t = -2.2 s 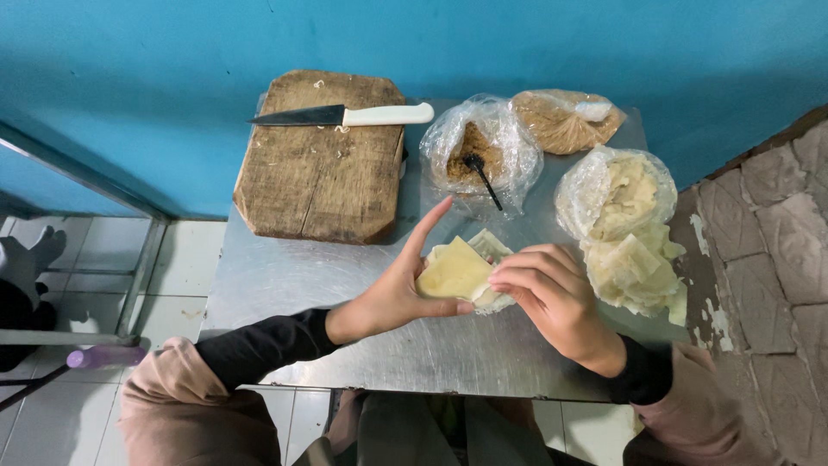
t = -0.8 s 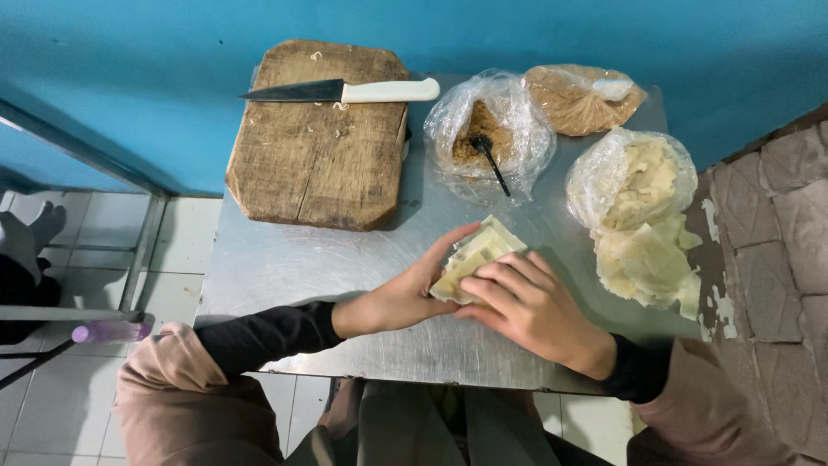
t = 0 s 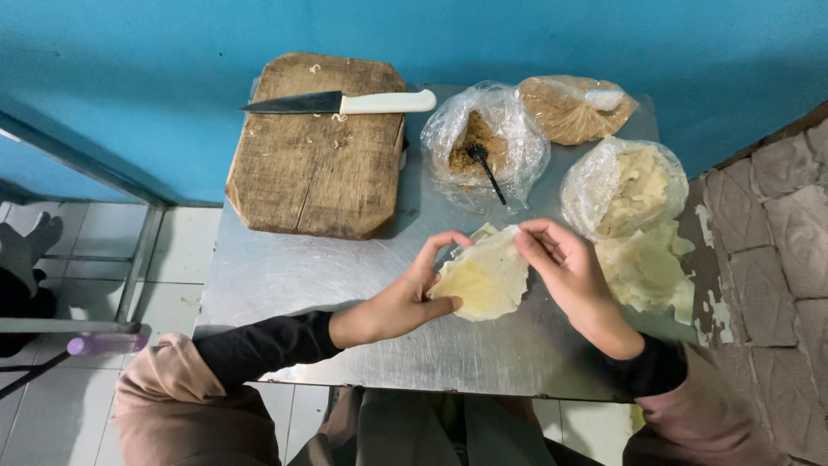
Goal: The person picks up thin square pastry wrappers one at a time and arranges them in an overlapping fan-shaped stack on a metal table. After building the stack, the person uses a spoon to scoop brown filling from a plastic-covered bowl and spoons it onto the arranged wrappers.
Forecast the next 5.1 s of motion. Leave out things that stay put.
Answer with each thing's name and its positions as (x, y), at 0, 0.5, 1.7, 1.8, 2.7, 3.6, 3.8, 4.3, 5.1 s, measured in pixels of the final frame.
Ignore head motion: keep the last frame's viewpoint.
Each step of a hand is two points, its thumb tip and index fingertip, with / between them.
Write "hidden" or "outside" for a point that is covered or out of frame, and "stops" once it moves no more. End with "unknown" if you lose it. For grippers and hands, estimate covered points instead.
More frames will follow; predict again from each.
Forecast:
small stack of pale yellow pastry wrappers: (467, 281) (470, 281) (435, 231) (435, 231) (440, 238) (455, 259) (459, 265) (457, 263) (461, 275)
thin pale pastry wrapper: (495, 265) (520, 238) (511, 247) (510, 248) (480, 276) (474, 296) stops
left hand: (460, 303)/(474, 246) (460, 307)/(497, 277) (423, 249)/(449, 205) (423, 249)/(449, 206) (430, 253)/(454, 216) (445, 280)/(457, 207) (443, 266)/(462, 212) (465, 300)/(465, 215) (462, 308)/(472, 228)
right hand: (522, 241)/(516, 237) (552, 213)/(543, 210) (514, 239)/(511, 231) (512, 243)/(510, 232) (479, 319)/(469, 299) (493, 300)/(493, 278) (472, 306)/(470, 285) (484, 286)/(483, 272) (467, 294)/(472, 285)

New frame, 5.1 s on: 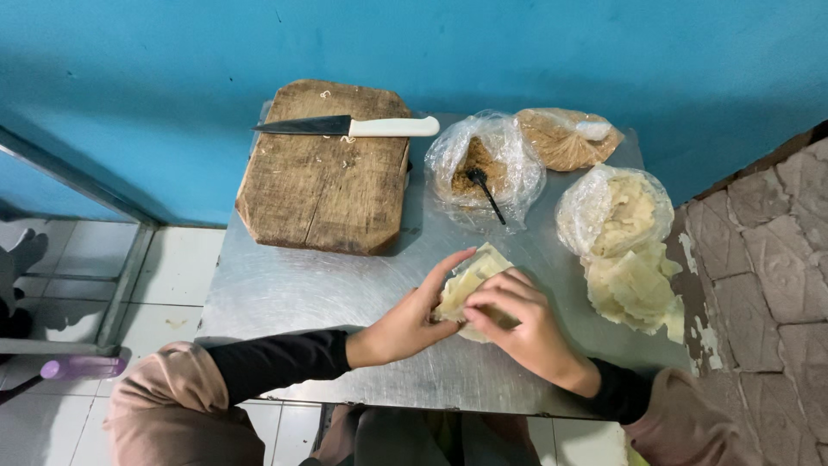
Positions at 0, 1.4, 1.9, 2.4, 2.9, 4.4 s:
small stack of pale yellow pastry wrappers: (462, 293) (442, 256) stops
thin pale pastry wrapper: hidden (513, 280) (509, 274) (491, 282) (477, 309) (482, 325)
left hand: (463, 325)/(472, 247) (431, 256)/(445, 246) stops
right hand: (468, 311)/(473, 302) (507, 267)/(506, 259) (503, 259)/(498, 252) (479, 287)/(472, 274) (462, 350)/(455, 329) (523, 359)/(521, 343)

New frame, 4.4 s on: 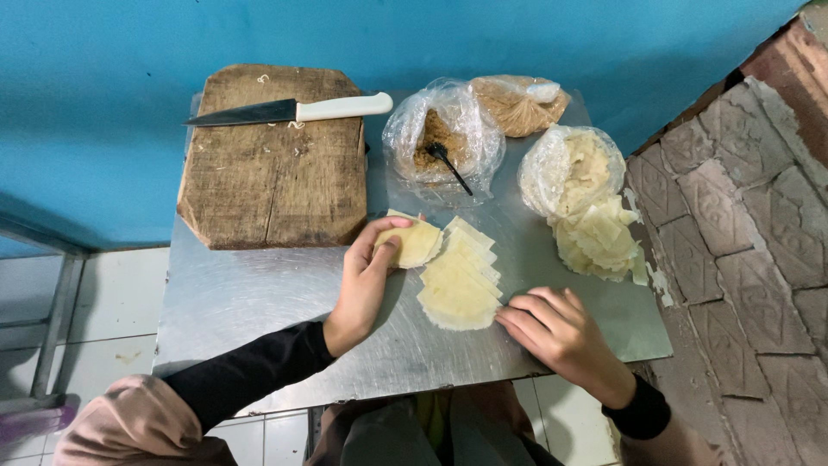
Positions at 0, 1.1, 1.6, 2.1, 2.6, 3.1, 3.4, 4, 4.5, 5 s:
small stack of pale yellow pastry wrappers: (409, 241) (426, 252) (435, 265) (437, 261) (442, 262) (424, 249) stops
thin pale pastry wrapper: hidden hidden hidden hidden (465, 222) (494, 264) (473, 264) (456, 290) (461, 314) (460, 314)
left hand: (395, 238)/(410, 227) (439, 277)/(431, 219) (443, 283)/(434, 218) (432, 261)/(432, 218) (432, 261)/(429, 218) (413, 244)/(408, 207) (410, 244)/(405, 209) stops
right hand: (506, 326)/(502, 311) (459, 280)/(455, 268) (465, 238)/(461, 227) (454, 254)/(447, 226) (487, 209)/(485, 200) (509, 257)/(493, 256) (485, 270)/(478, 258) (473, 313)/(461, 299) (479, 299)/(472, 281) (466, 294)/(469, 285)

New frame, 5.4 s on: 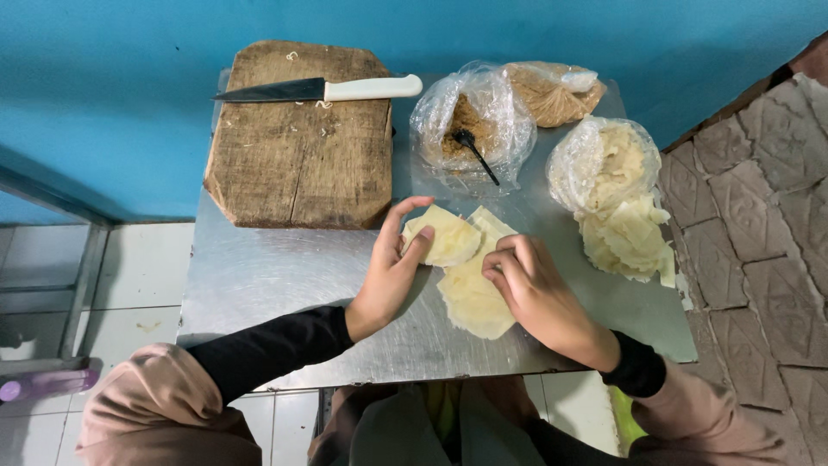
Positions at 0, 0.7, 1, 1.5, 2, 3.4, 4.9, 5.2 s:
small stack of pale yellow pastry wrappers: (442, 237) (442, 239) (474, 271) (479, 277) (465, 270) (441, 229) (441, 247) (441, 245)
left hand: (430, 234)/(432, 203) (431, 235)/(432, 206) (453, 263)/(463, 224) (463, 277)/(467, 220) (467, 280)/(467, 221) (429, 225)/(452, 219) (454, 274)/(458, 239) (449, 274)/(458, 236)
right hand: (486, 280)/(492, 267) (529, 295)/(531, 282) (524, 326)/(530, 314) (520, 286)/(531, 242) (485, 281)/(477, 262) (452, 270)/(456, 253) (464, 261)/(455, 238) (462, 264)/(454, 242)

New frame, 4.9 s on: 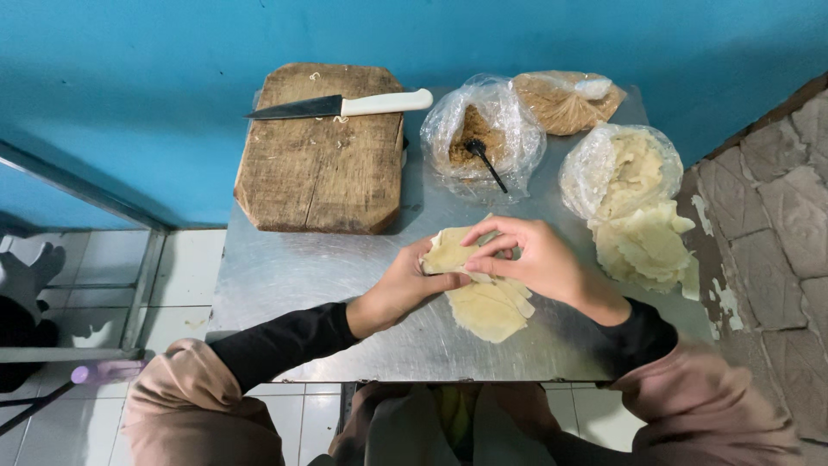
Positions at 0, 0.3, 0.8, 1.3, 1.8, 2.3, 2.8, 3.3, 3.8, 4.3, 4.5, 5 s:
small stack of pale yellow pastry wrappers: (452, 252) (450, 250) (450, 247) (451, 247) (455, 253) (466, 258) (465, 257) (463, 258) (463, 259) (363, 191) (341, 186) (341, 186)
thin pale pastry wrapper: hidden hidden hidden hidden hidden hidden (480, 238) (492, 223) (542, 181) (507, 283) (504, 283) (490, 303)
left hand: (464, 279)/(470, 246) (459, 279)/(469, 243) (463, 277)/(473, 224) (465, 280)/(473, 222) (466, 285)/(474, 224) (468, 288)/(477, 245) (462, 267)/(478, 257) (460, 266)/(474, 259) (460, 262)/(477, 258) (363, 182)/(350, 147) (342, 179)/(312, 145) (473, 298)/(462, 282)
right hand: (473, 266)/(465, 244) (469, 270)/(463, 248) (466, 263)/(461, 243) (468, 258)/(468, 237) (467, 269)/(465, 256) (482, 236)/(478, 232) (495, 221)/(483, 215) (516, 201)/(505, 195) (556, 170)/(546, 162) (514, 274)/(502, 268) (510, 276)/(498, 270) (503, 290)/(491, 280)

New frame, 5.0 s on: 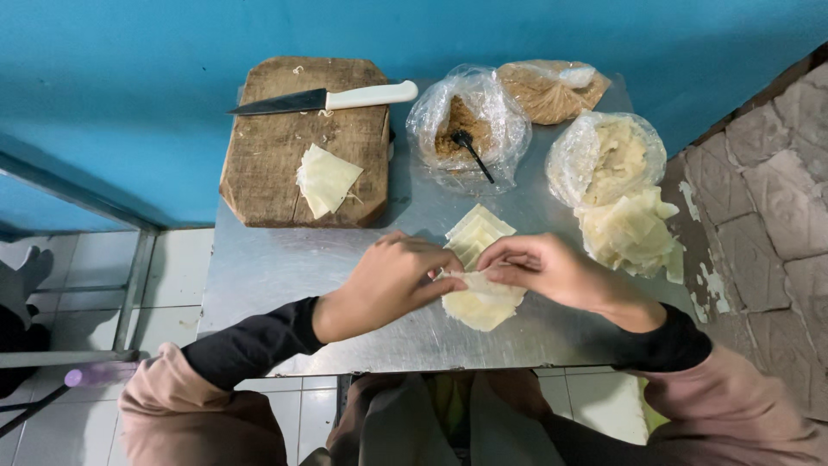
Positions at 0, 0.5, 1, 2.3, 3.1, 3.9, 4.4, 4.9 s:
thin pale pastry wrapper: (480, 293) (478, 302) (480, 315) (485, 320) stops
left hand: (462, 288)/(451, 273) (440, 310)/(455, 303) (434, 325)/(449, 314) (450, 356)/(467, 314) (453, 361)/(456, 337) stops
right hand: (492, 280)/(480, 271) (505, 328)/(495, 315) (506, 350)/(490, 331) (610, 213)/(602, 193) (612, 184)/(590, 173) (603, 196)/(594, 187) (609, 189)/(608, 189) (608, 191)/(596, 192)

